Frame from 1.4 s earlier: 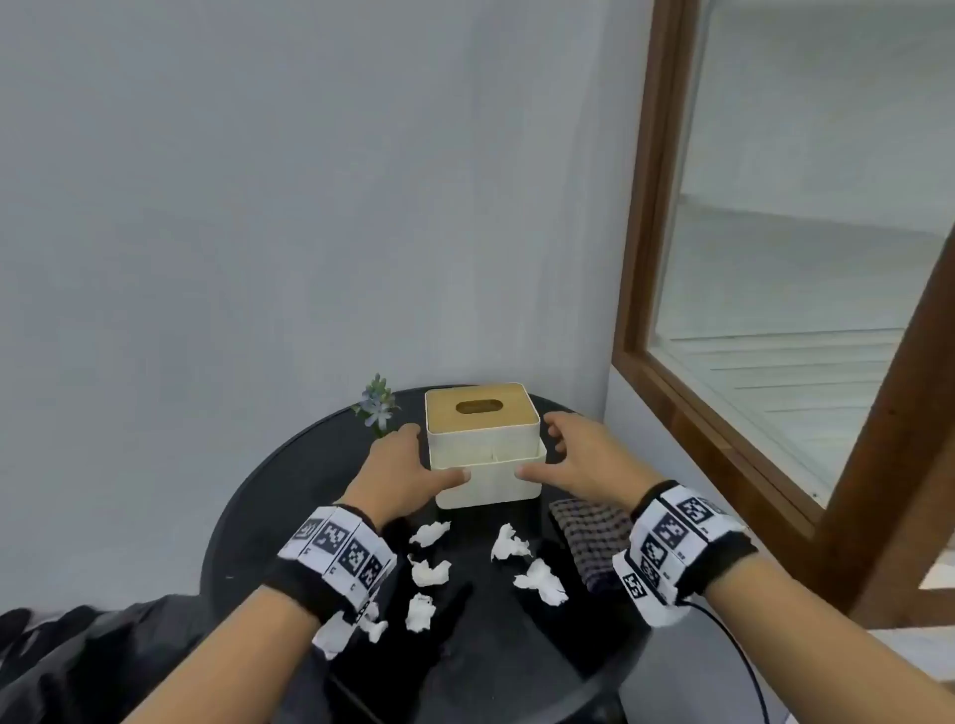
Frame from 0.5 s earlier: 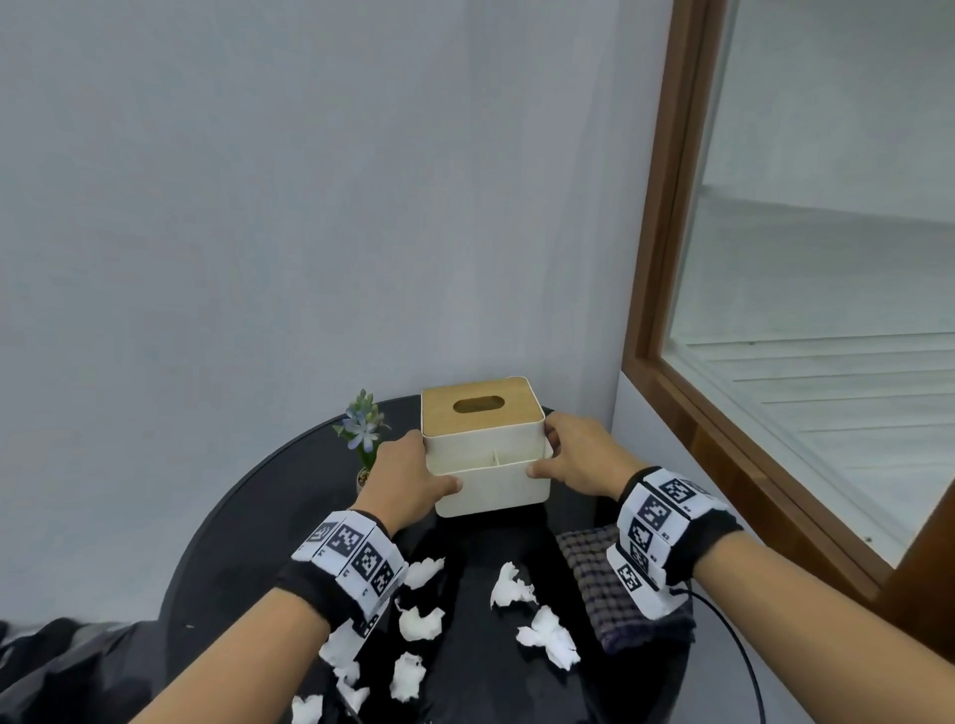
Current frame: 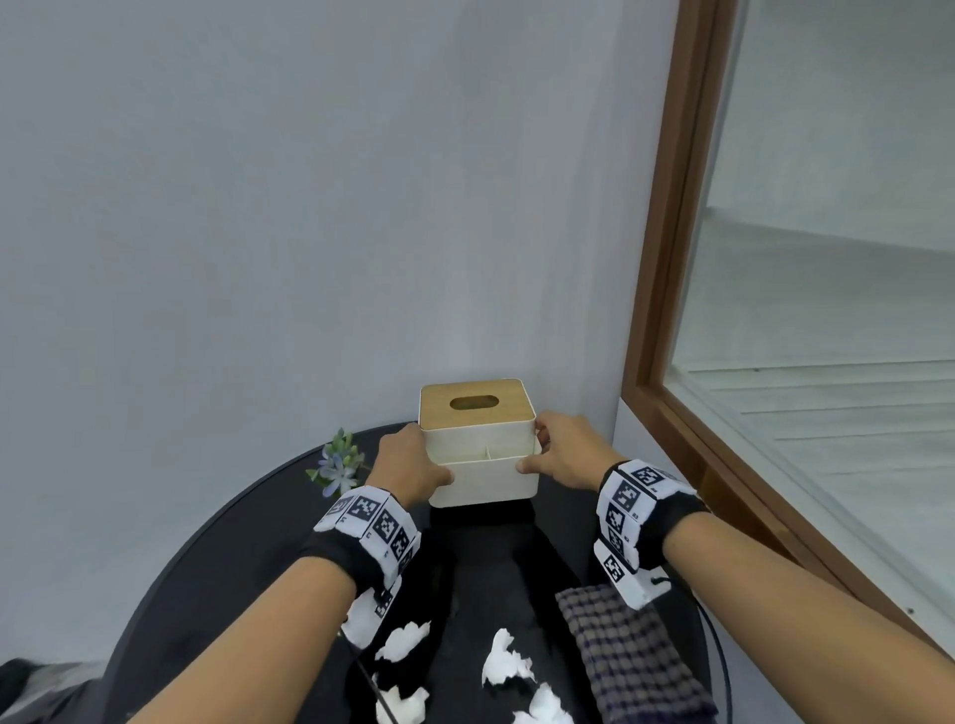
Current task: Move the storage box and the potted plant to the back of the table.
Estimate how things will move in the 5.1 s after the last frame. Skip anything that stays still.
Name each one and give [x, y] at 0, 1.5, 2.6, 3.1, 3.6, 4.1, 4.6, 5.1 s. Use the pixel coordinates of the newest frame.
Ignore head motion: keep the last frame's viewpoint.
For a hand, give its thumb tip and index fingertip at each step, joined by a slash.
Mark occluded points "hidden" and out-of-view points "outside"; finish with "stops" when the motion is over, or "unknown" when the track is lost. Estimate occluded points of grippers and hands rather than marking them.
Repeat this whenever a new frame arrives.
small potted plant: [339, 470] [339, 470] [339, 470] [349, 496] [340, 478] [358, 430] [378, 420] [380, 417]
left hand: [451, 474]/[429, 449] [465, 493]/[435, 458] [381, 556]/[339, 522] [385, 544]/[348, 518] [379, 524]/[346, 504] [389, 479]/[357, 459] [402, 466]/[373, 448] [407, 461]/[373, 444]
right hand: [516, 465]/[529, 435] [500, 484]/[519, 444] [405, 625]/[433, 547] [409, 619]/[435, 560] [410, 616]/[436, 557] [411, 553]/[433, 504] [420, 547]/[437, 504] [422, 555]/[438, 510]

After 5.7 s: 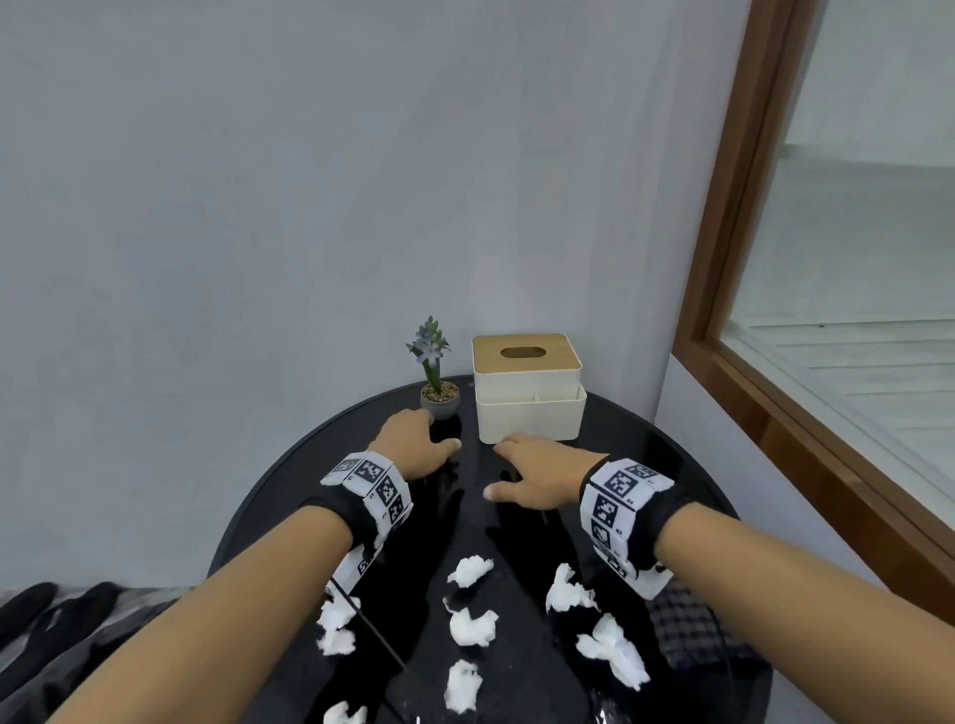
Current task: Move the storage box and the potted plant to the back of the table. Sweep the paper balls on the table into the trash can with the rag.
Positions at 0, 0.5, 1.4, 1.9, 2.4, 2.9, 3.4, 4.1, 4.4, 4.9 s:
checkered rag: [691, 625] [691, 625] [686, 615] [663, 627] [497, 658] [603, 603] [542, 589] [475, 710] [524, 566] [438, 625]
white paper ball: [470, 570] [470, 570] [470, 570] [470, 570] [470, 570] [470, 570] [470, 570] [470, 570] [470, 570] [437, 611]
white paper ball: [473, 627] [473, 627] [473, 627] [473, 627] [473, 627] [473, 627] [473, 627] [437, 678] [430, 682] [430, 682]
white paper ball: [463, 685] [463, 685] [463, 685] [463, 685] [463, 685] [463, 685] [463, 685] [407, 697] stops
white paper ball: [567, 591] [567, 591] [567, 591] [567, 591] [483, 611] [493, 615] [493, 615] [454, 718] stops
white paper ball: [613, 651] [613, 651] [613, 651] [613, 651] [503, 661] [509, 671] [509, 671] outside stops
left hand: [458, 436]/[428, 419] [476, 507]/[443, 458] outside/[434, 697] outside outside outside outside outside stops
right hand: [487, 490]/[504, 453] [526, 539]/[538, 476] [655, 614]/[672, 561] [661, 622]/[656, 597] [518, 615]/[505, 629] [617, 605]/[617, 593] [555, 577]/[557, 585] [510, 624]/[503, 638] [547, 521]/[548, 523] [468, 603]/[474, 599]

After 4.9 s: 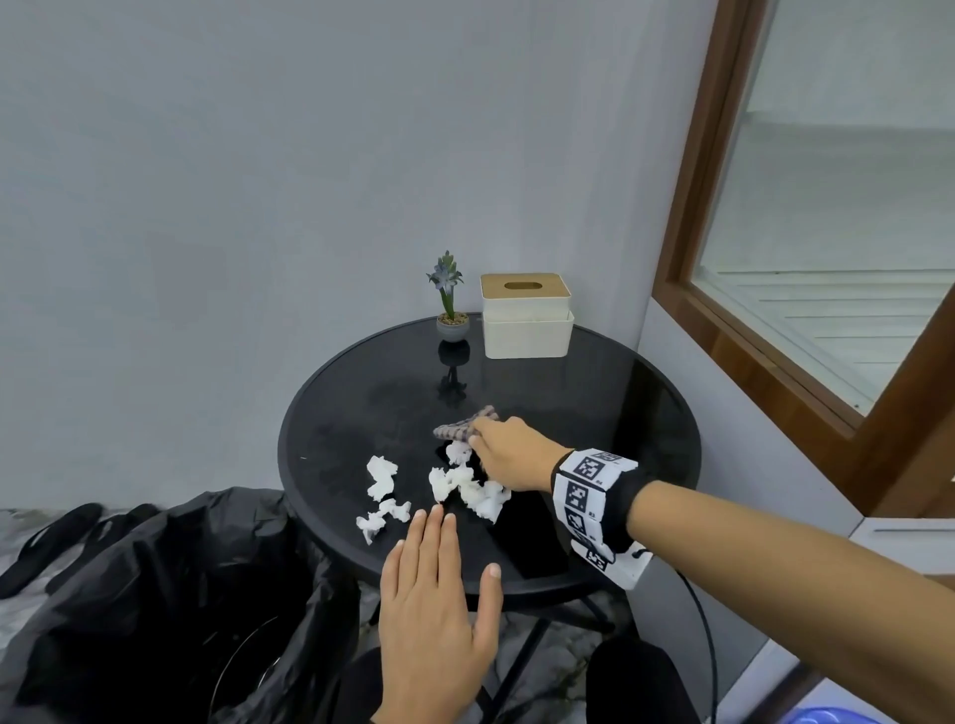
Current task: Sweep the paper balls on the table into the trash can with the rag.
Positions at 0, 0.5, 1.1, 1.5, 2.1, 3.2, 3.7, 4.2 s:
checkered rag: [466, 427] [503, 418] [518, 466] [438, 458] [353, 425] [377, 408] [404, 387] [299, 444]
white paper ball: [382, 518] [382, 518] [382, 518] [382, 518] [343, 513] stops
left hand: [494, 578]/[455, 533] [490, 583]/[453, 534] [394, 563]/[329, 496] [385, 566]/[313, 494] [378, 570]/[297, 495] [368, 572]/[299, 496] [370, 572]/[308, 499] [373, 569]/[308, 497]
right hand: [483, 438]/[485, 444] [523, 401]/[518, 420] [511, 487]/[516, 458] [426, 473]/[438, 484] [363, 435]/[371, 443] [373, 379]/[381, 405] [408, 401]/[419, 405] [313, 436]/[331, 455]

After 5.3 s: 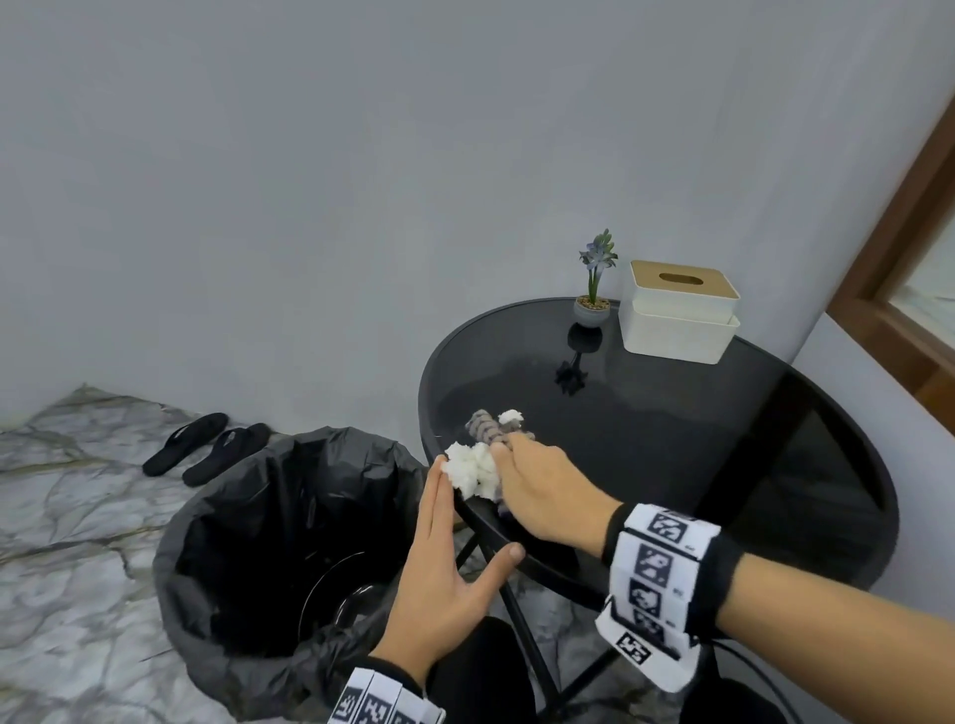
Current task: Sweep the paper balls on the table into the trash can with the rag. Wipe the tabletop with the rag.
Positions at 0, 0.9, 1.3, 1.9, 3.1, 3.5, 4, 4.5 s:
checkered rag: [488, 428] [415, 383] [526, 376] [393, 383] [406, 399] [460, 398] [507, 434] [572, 436]
left hand: [525, 545]/[453, 454] [392, 542]/[351, 512] [463, 492]/[421, 435] [470, 500]/[422, 443] [458, 498]/[417, 439] [455, 495]/[422, 441] [471, 479]/[443, 433] [487, 471]/[462, 425]
right hand: [500, 448]/[498, 463] [437, 354]/[424, 385] [540, 364]/[542, 386] [415, 392]/[420, 401] [422, 399]/[431, 413] [470, 364]/[463, 387] [515, 472]/[531, 447] [560, 467]/[601, 432]

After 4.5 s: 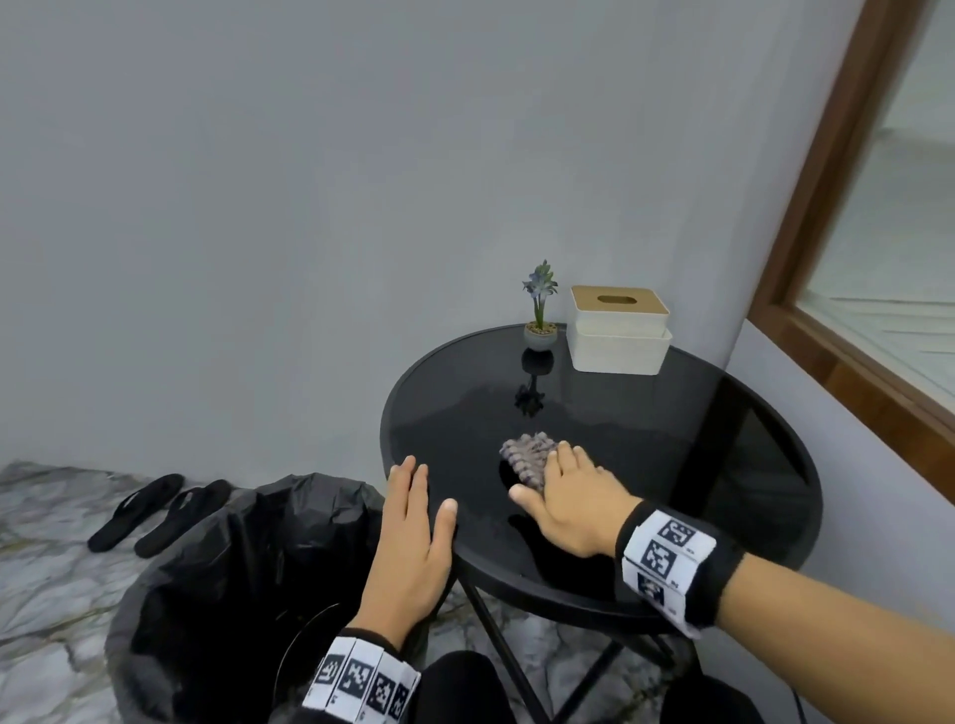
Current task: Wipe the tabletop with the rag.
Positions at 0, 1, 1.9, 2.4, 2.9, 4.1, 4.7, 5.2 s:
checkered rag: [528, 457] [441, 474] [489, 492] [527, 501] [662, 513] [653, 448] [665, 473] [625, 461]
left hand: [449, 500]/[423, 458] [374, 487]/[375, 466] [422, 506]/[400, 470] [462, 520]/[432, 468] [483, 521]/[452, 476] [519, 518]/[484, 471] [549, 508]/[514, 467] [554, 514]/[514, 477]
right hand: [519, 487]/[556, 449] [419, 500]/[440, 451] [468, 525]/[478, 476] [511, 543]/[523, 517] [670, 557]/[659, 507] [652, 467]/[652, 435] [671, 497]/[666, 456] [625, 486]/[622, 446]

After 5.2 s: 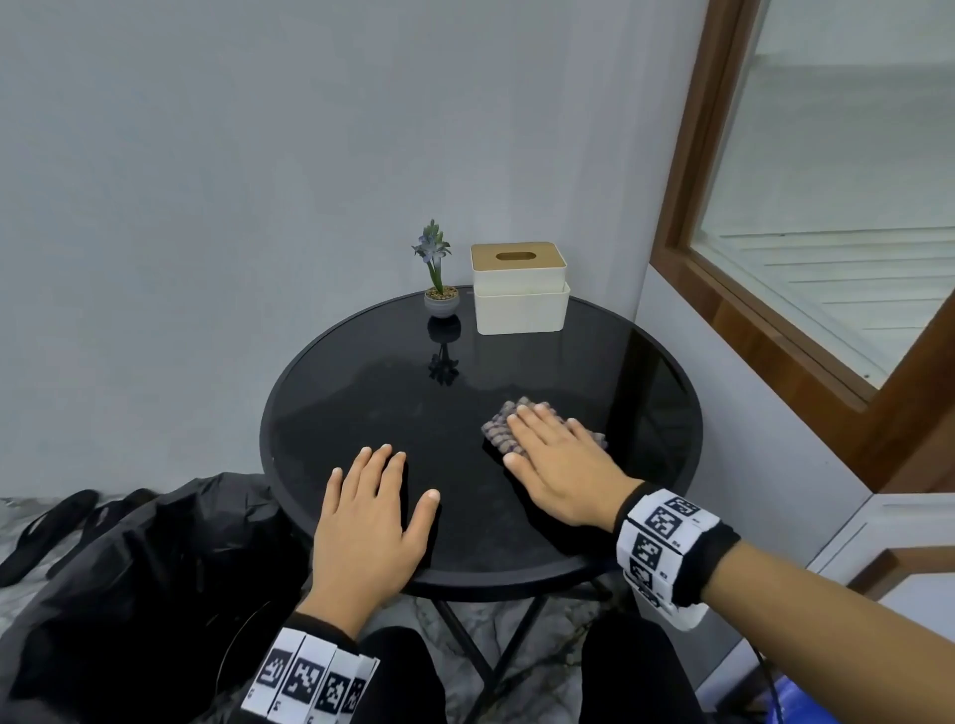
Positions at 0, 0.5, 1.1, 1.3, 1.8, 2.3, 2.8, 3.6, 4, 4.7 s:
checkered rag: [513, 425] [539, 405] [580, 379] [543, 395] [593, 384] [621, 397] [646, 394] [640, 392] [630, 397] [650, 414]
left hand: [432, 493]/[401, 457] [430, 497]/[401, 455] [427, 495]/[398, 457] [425, 496]/[398, 456] [431, 498]/[401, 458] [432, 498]/[402, 459] [432, 498]/[403, 456] [436, 489]/[403, 449] [427, 461]/[402, 420] [480, 311]/[455, 281]
right hand: [511, 452]/[513, 411] [539, 429]/[540, 393] [578, 395]/[583, 368] [549, 416]/[545, 384] [590, 402]/[596, 373] [628, 391]/[644, 365] [636, 413]/[651, 380] [625, 412]/[640, 379] [617, 393]/[631, 367] [567, 297]/[591, 281]

